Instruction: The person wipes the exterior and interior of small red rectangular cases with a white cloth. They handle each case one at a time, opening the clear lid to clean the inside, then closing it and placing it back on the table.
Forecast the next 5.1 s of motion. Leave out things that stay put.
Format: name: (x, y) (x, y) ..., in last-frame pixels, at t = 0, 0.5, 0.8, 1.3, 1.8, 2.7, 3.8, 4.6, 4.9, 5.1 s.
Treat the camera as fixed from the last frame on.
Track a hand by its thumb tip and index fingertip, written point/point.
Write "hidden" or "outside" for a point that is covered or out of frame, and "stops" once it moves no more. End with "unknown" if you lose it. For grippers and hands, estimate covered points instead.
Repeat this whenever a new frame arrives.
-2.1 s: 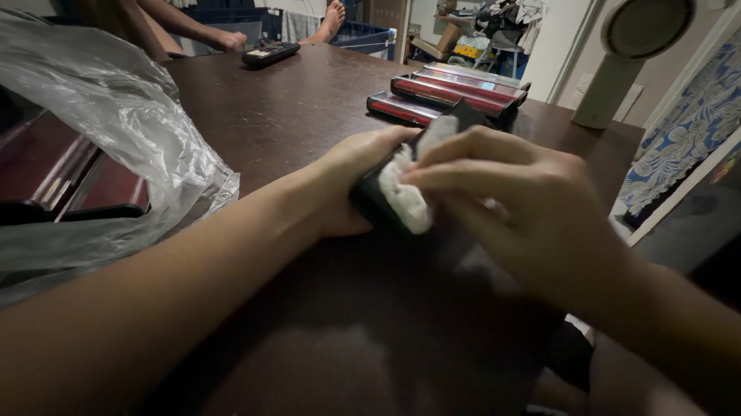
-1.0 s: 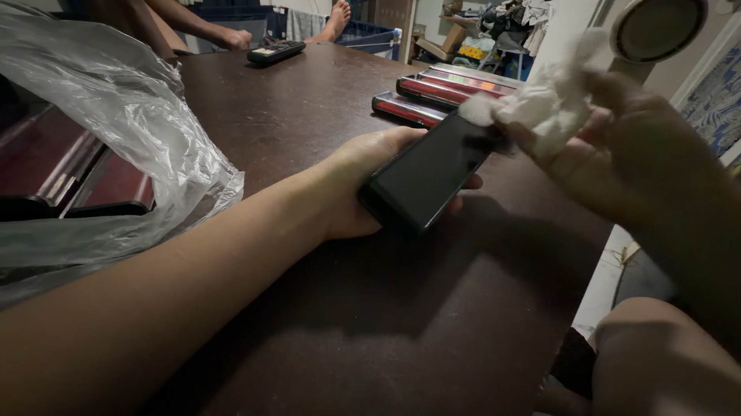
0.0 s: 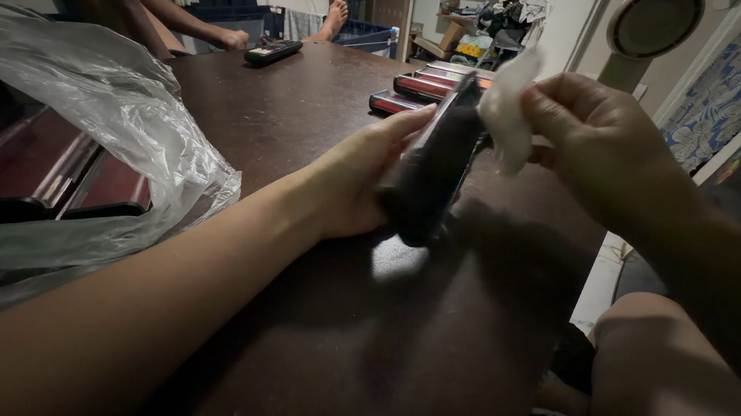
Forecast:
black and red case with clear lid: (438, 159) (429, 148) (438, 142) (450, 149) (423, 135) (431, 152) (425, 155) stops
crumpled white cloth: (507, 110) (542, 125) (499, 129) (499, 141) (502, 90) (559, 84) (434, 180) (438, 180) (439, 195) (457, 148)
left hand: (431, 112)/(459, 148) (436, 89)/(444, 154) (434, 96)/(453, 146) (442, 105)/(451, 141) (411, 113)/(456, 154) (443, 128)/(463, 147) (422, 108)/(471, 132) (426, 106)/(458, 138) (421, 111)/(460, 144) (428, 106)/(464, 144)
right hand: (526, 98)/(506, 111) (536, 190)/(529, 157) (532, 113)/(512, 127) (498, 122)/(461, 144) (509, 88)/(466, 102) (582, 62)/(575, 77) (460, 194)/(450, 180) (480, 211)/(453, 211) (499, 230)/(466, 226) (478, 163)/(468, 179)

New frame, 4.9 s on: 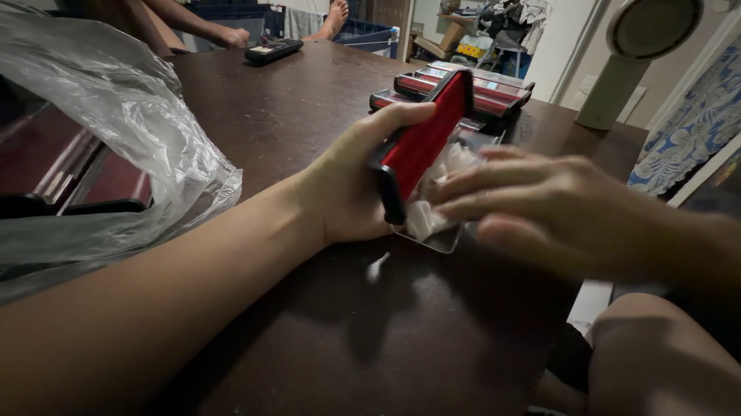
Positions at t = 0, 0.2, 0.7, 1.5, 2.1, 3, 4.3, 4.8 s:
black and red case with clear lid: (424, 150) (421, 152) (427, 146) (429, 143) (429, 120) (462, 153) (518, 189) (523, 189)
crumpled white cloth: (438, 194) (456, 148) (434, 202) (456, 166) (447, 109) (472, 120) (484, 154) (502, 145)
left hand: (420, 110)/(459, 144) (427, 106)/(463, 144) (428, 109)/(458, 141) (426, 108)/(456, 128) (452, 127)/(446, 131) (480, 175)/(482, 162) (437, 145)/(448, 134) (452, 148)/(458, 138)
right hand: (497, 230)/(464, 226) (477, 162)/(467, 179) (472, 217)/(454, 221) (477, 149)/(468, 146) (467, 108)/(467, 80) (475, 135)/(493, 114) (484, 162)/(478, 139) (504, 150)/(493, 127)

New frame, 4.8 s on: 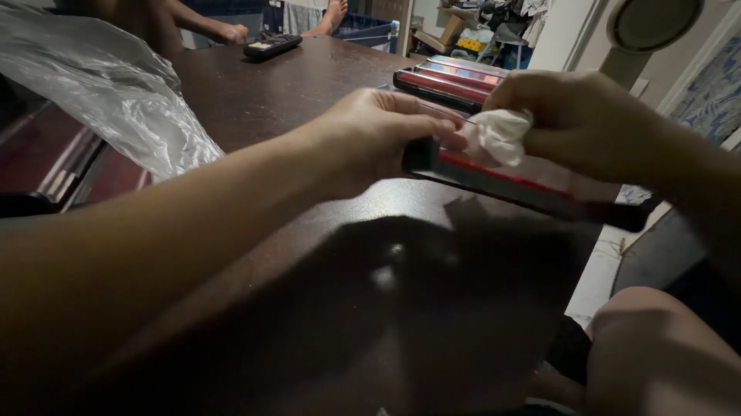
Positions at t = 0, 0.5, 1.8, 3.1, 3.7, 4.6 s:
black and red case with clear lid: (521, 179) (494, 155) (490, 160) (488, 162) (492, 168) (480, 173)
crumpled white cloth: (500, 135) (553, 72) (461, 139) (488, 134) (467, 107) (484, 137)
left hand: (449, 137)/(455, 128) (411, 125)/(413, 128) (409, 119)/(418, 124) (409, 118)/(419, 121) (414, 122)/(422, 124) (416, 132)/(430, 133)
right hand: (502, 140)/(490, 117) (568, 72)/(559, 32) (478, 146)/(479, 124) (474, 139)/(483, 131) (496, 115)/(488, 101) (479, 137)/(485, 119)

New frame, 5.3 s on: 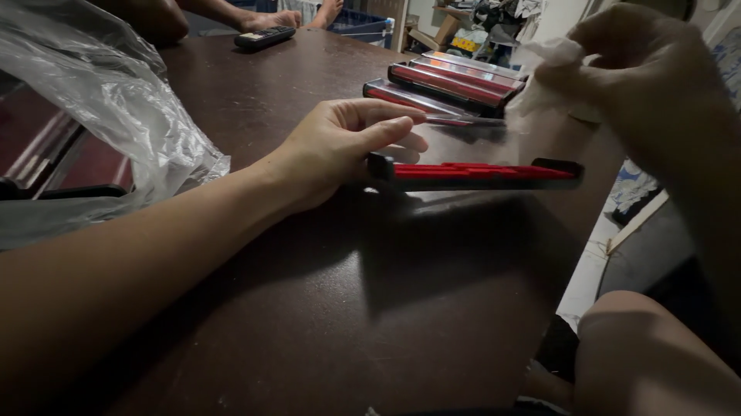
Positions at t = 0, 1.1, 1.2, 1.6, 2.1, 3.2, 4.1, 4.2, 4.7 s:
black and red case with clear lid: (472, 159) (471, 154) (468, 157) (462, 154) (457, 164) (466, 155) (464, 162) stops
crumpled white cloth: (546, 79) (503, 113) (486, 116) (488, 118) (457, 123) (505, 123) (457, 130) (486, 121) (465, 145)
left hand: (407, 123)/(419, 122) (405, 113)/(421, 102) (405, 115)/(420, 107) (402, 118)/(418, 106) (408, 117)/(425, 105) (404, 112)/(418, 104) stops
right hand: (542, 69)/(558, 66) (500, 117)/(518, 106) (484, 121)/(496, 103) (501, 127)/(513, 104) (463, 132)/(470, 115) (545, 106)/(525, 105) (494, 144)/(493, 131) (519, 124)/(513, 110) (458, 123)/(469, 83)

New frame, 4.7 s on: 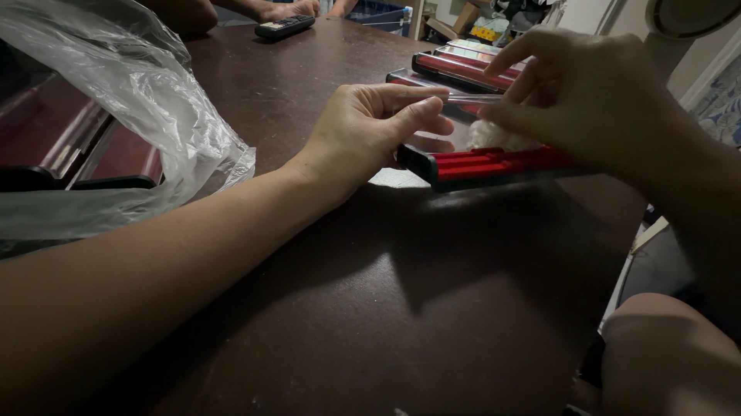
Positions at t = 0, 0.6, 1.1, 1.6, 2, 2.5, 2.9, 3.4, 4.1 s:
black and red case with clear lid: (498, 154) (499, 153) (504, 148) (493, 152) (475, 139) (490, 133) (481, 137) (484, 129) (478, 136)
crumpled white cloth: (498, 136) (506, 130) (527, 118) (501, 129) (460, 96) (505, 92) (465, 108) (467, 112) (475, 100)
left hand: (433, 105)/(446, 98) (440, 104)/(451, 99) (434, 106)/(446, 100) (434, 103)/(444, 100) (423, 95)/(434, 99) stops
right hand: (491, 114)/(504, 71) (513, 83)/(517, 80) (636, 43)/(633, 29) (503, 133)/(498, 120) (481, 142)/(454, 122) (520, 115)/(510, 105) (489, 125)/(486, 119) (510, 118)/(492, 118) (489, 116)/(487, 113)

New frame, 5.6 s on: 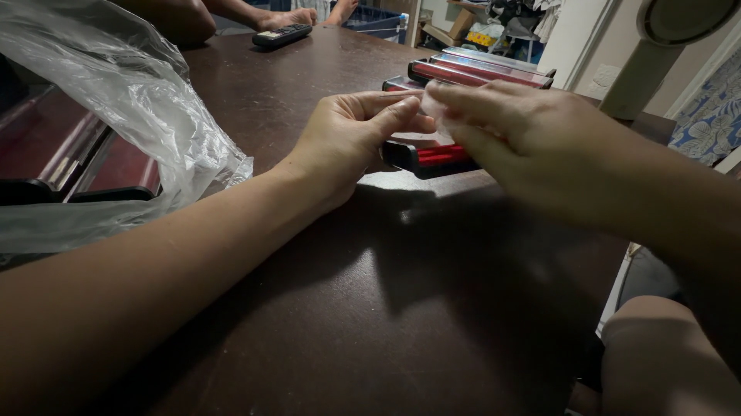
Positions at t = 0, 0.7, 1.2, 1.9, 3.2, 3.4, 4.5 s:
black and red case with clear lid: (452, 146) (472, 137) (471, 146) (469, 136) (501, 130) (499, 120) (507, 111)
crumpled white cloth: (438, 113) (467, 107) (484, 106) (476, 95) (607, 57) (555, 76) (558, 104)
left hand: (413, 97)/(426, 100) (416, 102)/(428, 103) (420, 107)/(433, 102) (418, 97)/(429, 100) (391, 67)/(427, 99) (387, 58)/(421, 96) (387, 54)/(422, 94)
right hand: (451, 133)/(433, 95) (468, 107)/(476, 130) (472, 108)/(513, 158) (457, 112)/(453, 105) (616, 80)/(612, 86) (587, 93)/(570, 99) (587, 133)/(580, 101)

